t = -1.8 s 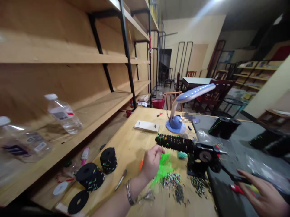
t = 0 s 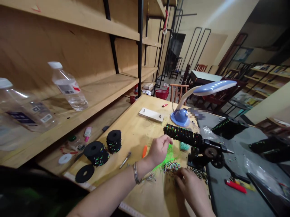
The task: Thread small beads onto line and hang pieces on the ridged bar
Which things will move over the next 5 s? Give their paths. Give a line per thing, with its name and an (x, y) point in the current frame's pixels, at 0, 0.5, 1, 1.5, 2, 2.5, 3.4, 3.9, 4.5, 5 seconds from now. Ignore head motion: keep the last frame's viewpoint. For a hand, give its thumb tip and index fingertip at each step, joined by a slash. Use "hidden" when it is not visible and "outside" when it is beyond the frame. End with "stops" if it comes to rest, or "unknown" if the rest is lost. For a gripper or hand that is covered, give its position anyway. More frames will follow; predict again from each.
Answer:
small dark tackle piece: hidden hidden hidden (171, 169) (177, 152) (171, 139) (170, 138) (170, 137) (170, 136) (169, 135)
right hand: (179, 176)/(176, 177) (173, 174)/(171, 175) (175, 174)/(172, 175) (172, 173)/(170, 174) (179, 153)/(177, 155) (174, 141)/(172, 140) (172, 139)/(172, 138) (172, 138)/(172, 137) (170, 137)/(172, 136) (170, 136)/(172, 136)

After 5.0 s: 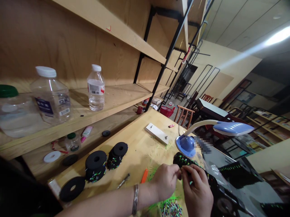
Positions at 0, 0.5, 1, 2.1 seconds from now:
small dark tackle piece: (181, 168) (189, 167) (188, 169) (183, 168)
left hand: (178, 172)/(181, 182) (182, 173)/(185, 184) (179, 170)/(179, 181) (176, 169)/(176, 178)
right hand: (184, 170)/(183, 169) (190, 171)/(188, 168) (190, 172)/(190, 168) (187, 168)/(189, 161)

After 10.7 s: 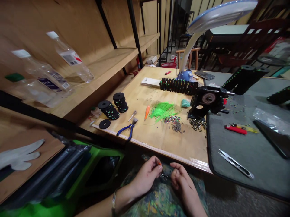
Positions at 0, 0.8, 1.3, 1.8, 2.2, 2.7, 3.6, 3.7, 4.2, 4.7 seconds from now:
bunch of thin wires with beads: (162, 174) (159, 169) (159, 167) (162, 169) (162, 169) (161, 169) (164, 177) (163, 175) (162, 168) (151, 153)
left hand: (164, 165)/(160, 168) (165, 168)/(161, 171) (166, 168)/(161, 171) (167, 168)/(161, 171) (168, 167)/(162, 170) (166, 164)/(161, 169) (164, 174)/(165, 174) (164, 174)/(165, 174) (164, 168)/(165, 168) (153, 153)/(155, 154)
right hand: (175, 169)/(171, 166) (169, 170)/(169, 163) (168, 169)/(168, 163) (166, 167)/(163, 165) (165, 165)/(164, 169) (165, 164)/(165, 170) (171, 163)/(171, 169) (170, 164)/(171, 170) (167, 168)/(166, 170) (170, 175)/(175, 183)

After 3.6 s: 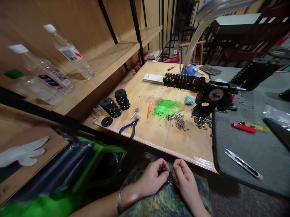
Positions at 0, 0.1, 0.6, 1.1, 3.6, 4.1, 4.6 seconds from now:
metal-tipped bundle of bead threading wires: (135, 113) (135, 113) (135, 113) (135, 113) hidden (135, 109) (160, 164)
bunch of thin wires with beads: (168, 176) (166, 173) (166, 167) (154, 152) hidden (142, 125) (142, 125)
left hand: (168, 173)/(168, 172) (167, 173)/(168, 173) (168, 167)/(168, 167) (156, 151)/(158, 153) (144, 108)/(143, 105) (135, 108)/(137, 105) (166, 155)/(160, 155)
right hand: (174, 162)/(175, 168) (174, 163)/(175, 169) (170, 167)/(169, 168) (174, 174)/(178, 182) unknown

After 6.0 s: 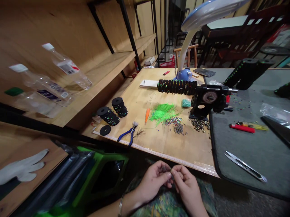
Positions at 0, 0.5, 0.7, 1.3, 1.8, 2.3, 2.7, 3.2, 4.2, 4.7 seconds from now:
left hand: (173, 173)/(169, 170) (170, 170)/(166, 172) (169, 171)/(166, 173) (170, 170)/(166, 173) (172, 172)/(167, 174) (170, 170)/(167, 174) (172, 171)/(167, 174) (175, 172)/(169, 176) (172, 171)/(168, 175) (172, 179)/(169, 175)
right hand: (172, 169)/(172, 175) (171, 173)/(173, 183) (169, 174)/(173, 184) (170, 173)/(172, 182) (171, 170)/(174, 180) (169, 173)/(173, 181) (170, 171)/(173, 180) (172, 170)/(172, 175) (175, 168)/(175, 175) (176, 169)/(177, 175)

